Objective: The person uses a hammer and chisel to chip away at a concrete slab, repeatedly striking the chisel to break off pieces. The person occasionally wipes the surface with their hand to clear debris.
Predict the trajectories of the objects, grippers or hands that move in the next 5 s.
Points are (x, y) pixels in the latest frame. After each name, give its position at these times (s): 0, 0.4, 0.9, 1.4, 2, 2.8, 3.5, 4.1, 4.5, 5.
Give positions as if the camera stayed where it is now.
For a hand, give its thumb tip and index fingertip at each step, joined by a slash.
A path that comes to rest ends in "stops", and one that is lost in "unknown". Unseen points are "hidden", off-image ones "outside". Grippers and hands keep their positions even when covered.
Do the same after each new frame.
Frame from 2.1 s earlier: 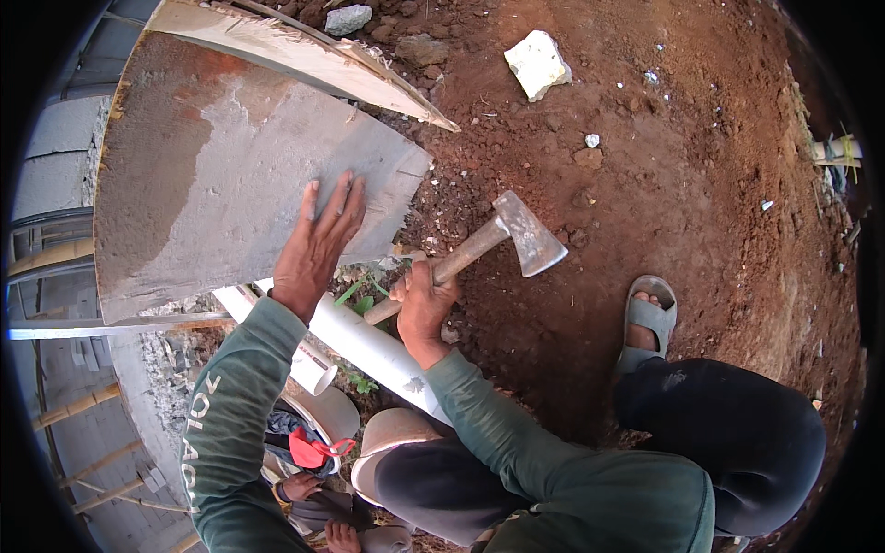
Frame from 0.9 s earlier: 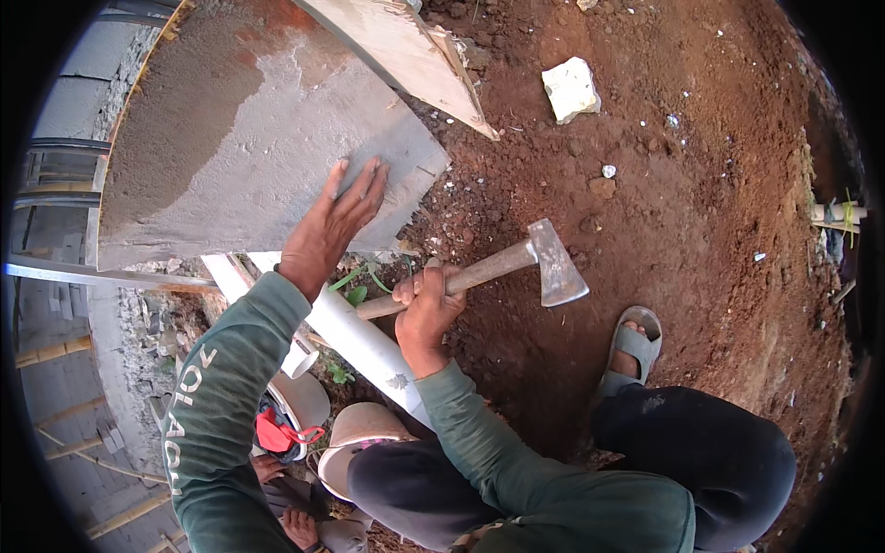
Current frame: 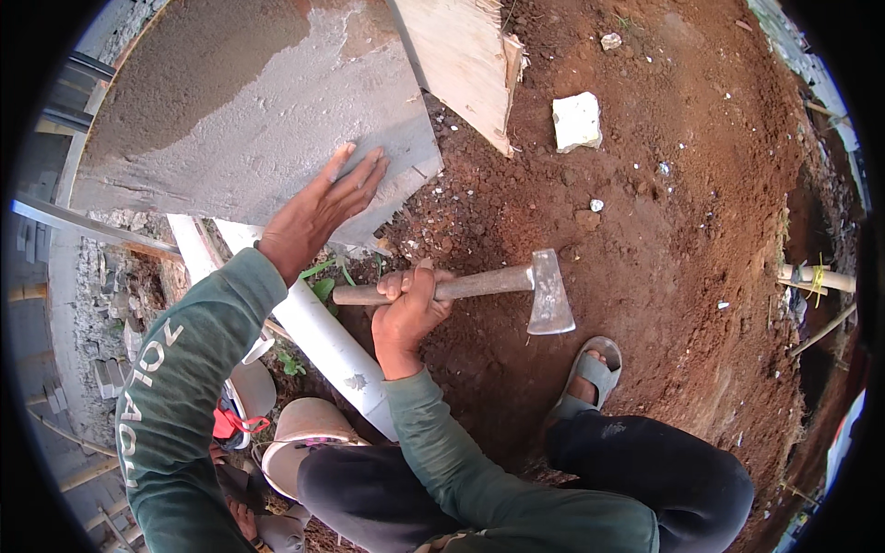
hatchet with wooden handle: (491, 282) (445, 244) (492, 263) (423, 217) (422, 222) (502, 200) (480, 177) (521, 214) (473, 137) (554, 248)
right hand: (407, 257)/(411, 272) (392, 251)/(402, 264) (411, 255)/(416, 262) (378, 256)/(389, 265) (399, 248)/(405, 260) (543, 211)/(553, 180) (519, 203)/(542, 175) (529, 197)/(526, 167) (526, 162)/(542, 135) (544, 188)/(537, 170)

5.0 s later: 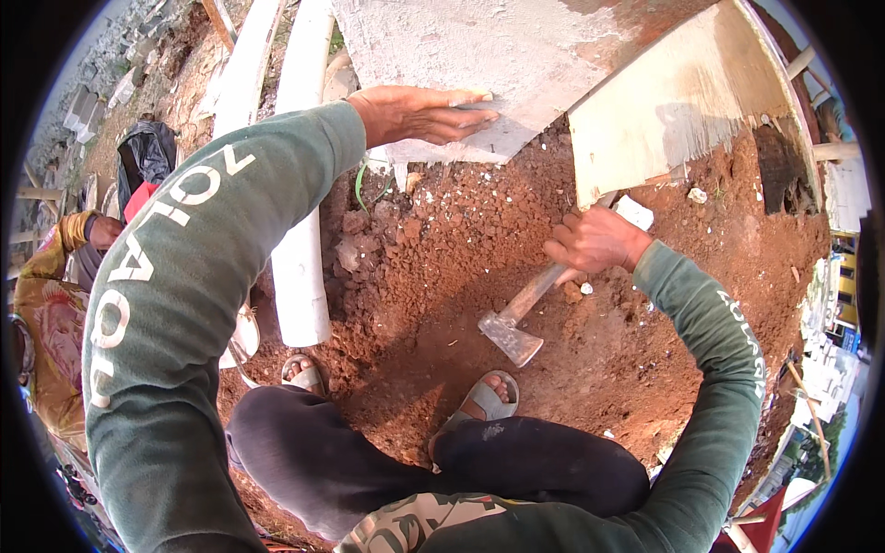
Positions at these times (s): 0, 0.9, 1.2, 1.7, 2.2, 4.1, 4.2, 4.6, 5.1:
hatchet with wooden handle: (534, 292) (516, 252) (541, 196) (502, 269) (464, 293) (471, 258) (473, 246) (461, 239) (469, 243)
left hand: (399, 125)/(460, 126) (400, 125)/(457, 127) (408, 122)/(460, 126) (403, 124)/(458, 128) (440, 142)/(464, 119) (385, 146)/(378, 150) (397, 157)/(388, 156) (418, 190)/(416, 183) (421, 193)/(417, 173)
right hand: (565, 245)/(571, 228) (546, 255)/(570, 240) (547, 239)/(573, 227) (533, 268)/(558, 244) (492, 295)/(516, 266) (444, 300)/(452, 294) (446, 301)/(454, 296) (448, 290)/(453, 296) (456, 277)/(461, 285)

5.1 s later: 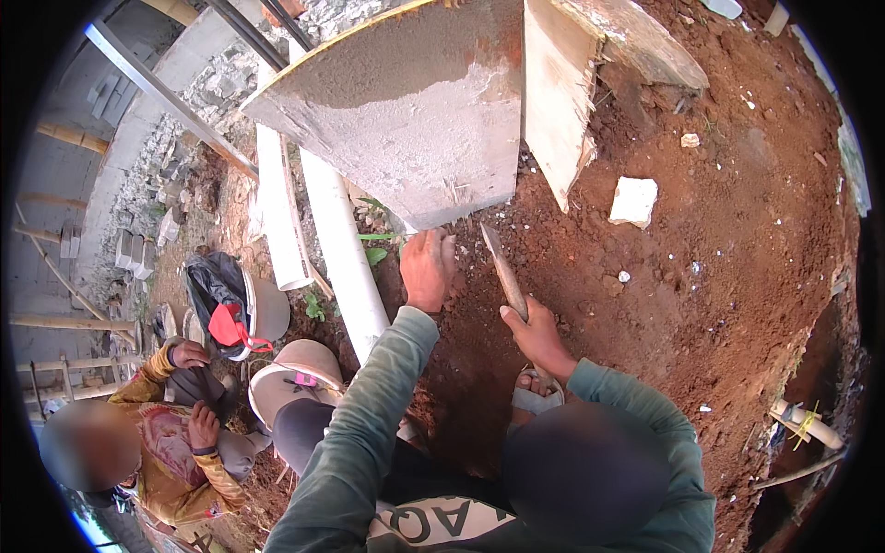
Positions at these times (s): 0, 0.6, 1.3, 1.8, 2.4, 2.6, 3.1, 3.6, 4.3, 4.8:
hatchet with wooden handle: (506, 276) (524, 281) (524, 295) (559, 339) (531, 317) (531, 320) (511, 281) (479, 312) (492, 337) (497, 340)
long thin wooden stick: hidden hidden hidden hidden hidden hidden (278, 328) (284, 263) stops
left hand: (456, 249)/(446, 235) (450, 254)/(445, 256) (449, 273)/(448, 275) (456, 268)/(455, 269) (435, 277)/(432, 277) (431, 286)/(426, 286) (208, 407)/(200, 406) (294, 442)/(278, 405) (346, 463)/(338, 450) (338, 355)/(339, 352)
right hand: (504, 309)/(513, 314) (515, 317)/(521, 326) (514, 328)/(520, 337) (546, 367)/(552, 374) (525, 346)/(529, 356) (525, 348)/(528, 359) (507, 316)/(520, 317) (481, 338)/(493, 343) (508, 366)/(525, 365) (510, 375)/(530, 372)

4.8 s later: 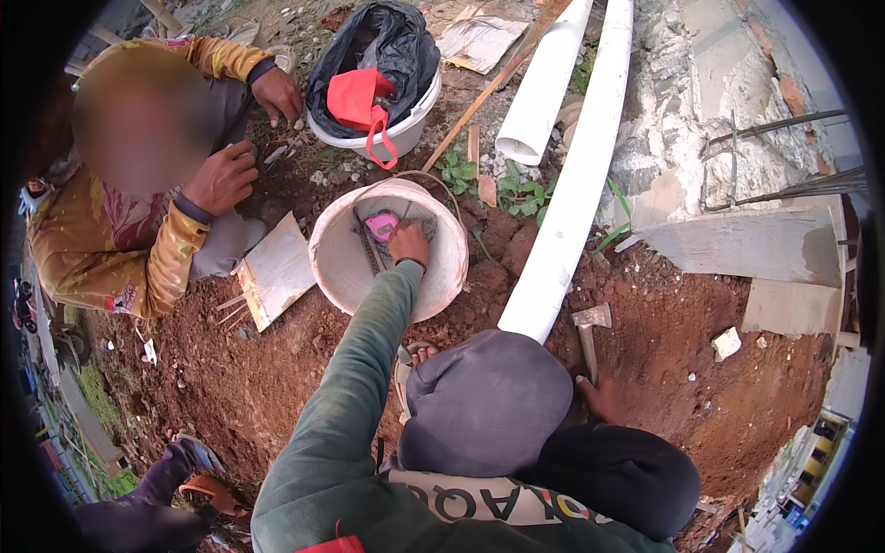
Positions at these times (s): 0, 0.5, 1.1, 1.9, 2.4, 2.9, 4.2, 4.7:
hatchet with wooden handle: (588, 346) (585, 349) (584, 349) (584, 349) (581, 348) (630, 348) (654, 290) (645, 309)
left hand: (417, 230)/(418, 228) (408, 231)/(409, 229) (411, 227)/(410, 224) (417, 229)/(410, 225) (406, 240)/(407, 238) (617, 242)/(617, 240) (635, 240)/(636, 246) (644, 239)/(640, 243)
right hand: (581, 380)/(588, 387) (574, 381)/(583, 384) (573, 380)/(581, 382) (572, 380)/(582, 381) (574, 376)/(580, 379) (622, 378)/(621, 378) (661, 314)/(678, 312) (658, 325)/(675, 319)

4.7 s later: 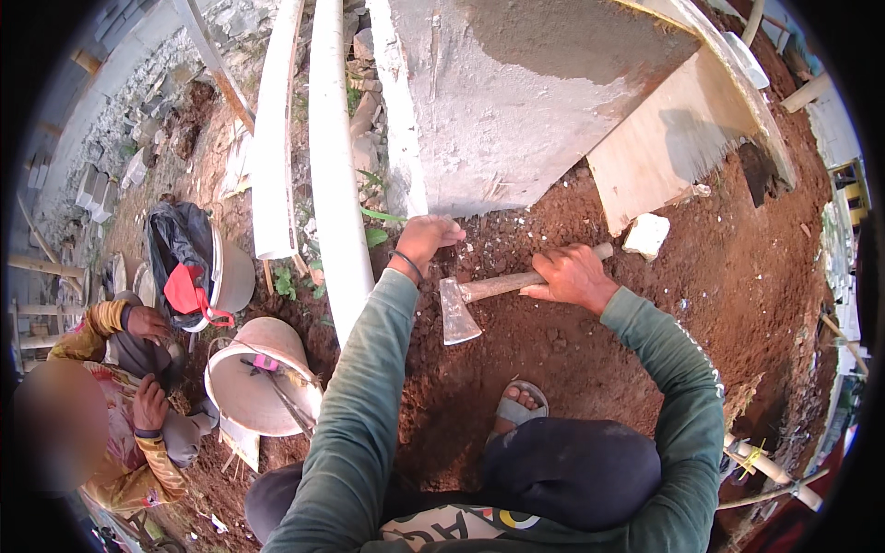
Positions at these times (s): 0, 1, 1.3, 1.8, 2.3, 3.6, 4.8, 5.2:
hatchet with wooden handle: (498, 285) (506, 327) (496, 360) (507, 232) (492, 344) (504, 225) (485, 327) (503, 223)
left hand: (449, 218)/(449, 224) (437, 186)/(417, 185) (437, 185)/(416, 186) (436, 185)/(417, 186) (437, 186)/(416, 187) (434, 185)/(414, 178) (433, 183)/(416, 177) (425, 192)/(404, 180)
right hand: (525, 290)/(548, 265) (525, 300)/(543, 268) (521, 312)/(540, 280) (525, 257)/(552, 235) (524, 310)/(542, 278) (515, 258)/(541, 233) (520, 309)/(541, 279) (518, 260)/(542, 238)

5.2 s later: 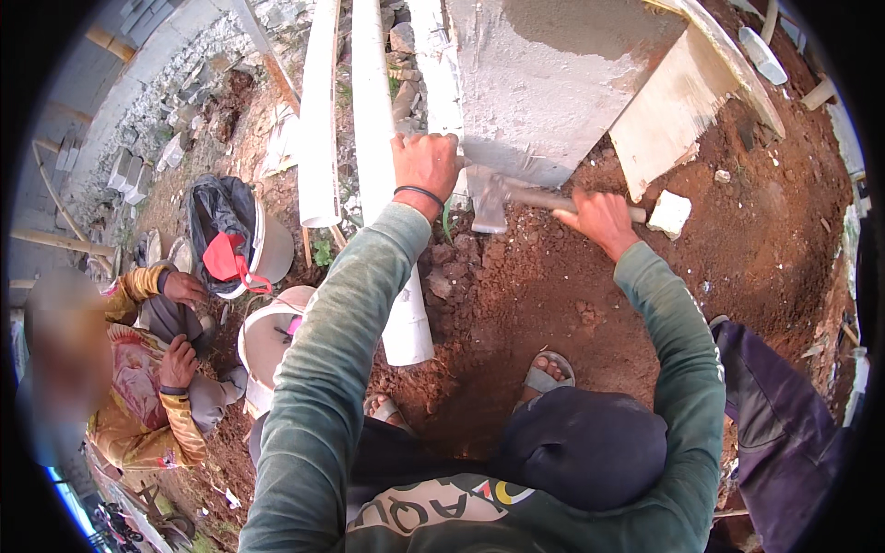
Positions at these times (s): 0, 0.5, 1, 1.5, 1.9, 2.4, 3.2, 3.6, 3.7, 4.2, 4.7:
hatchet with wooden handle: (535, 198) (531, 253) (533, 254) (538, 257) (531, 258) (534, 265) (534, 265) (534, 265) (534, 265) (528, 262) (538, 261)
left hand: (464, 164)/(445, 152) (262, 413)/(337, 350) (237, 454)/(320, 517) (253, 502)/(355, 551) (261, 545)/(287, 493) (254, 435)/(251, 413) (129, 533)/(119, 520) (124, 510)/(117, 490) (140, 500)/(137, 476) (281, 398)/(291, 386) (291, 378)/(295, 379)
right hand: (549, 232)/(571, 213) (552, 264)/(568, 251) (549, 261)/(562, 248) (559, 272)/(569, 255) (545, 262)/(555, 252) (457, 317)/(462, 313) (421, 353)/(432, 347) (427, 354)/(438, 349) (428, 351)/(437, 345) (534, 279)/(548, 262) (551, 276)/(567, 259)

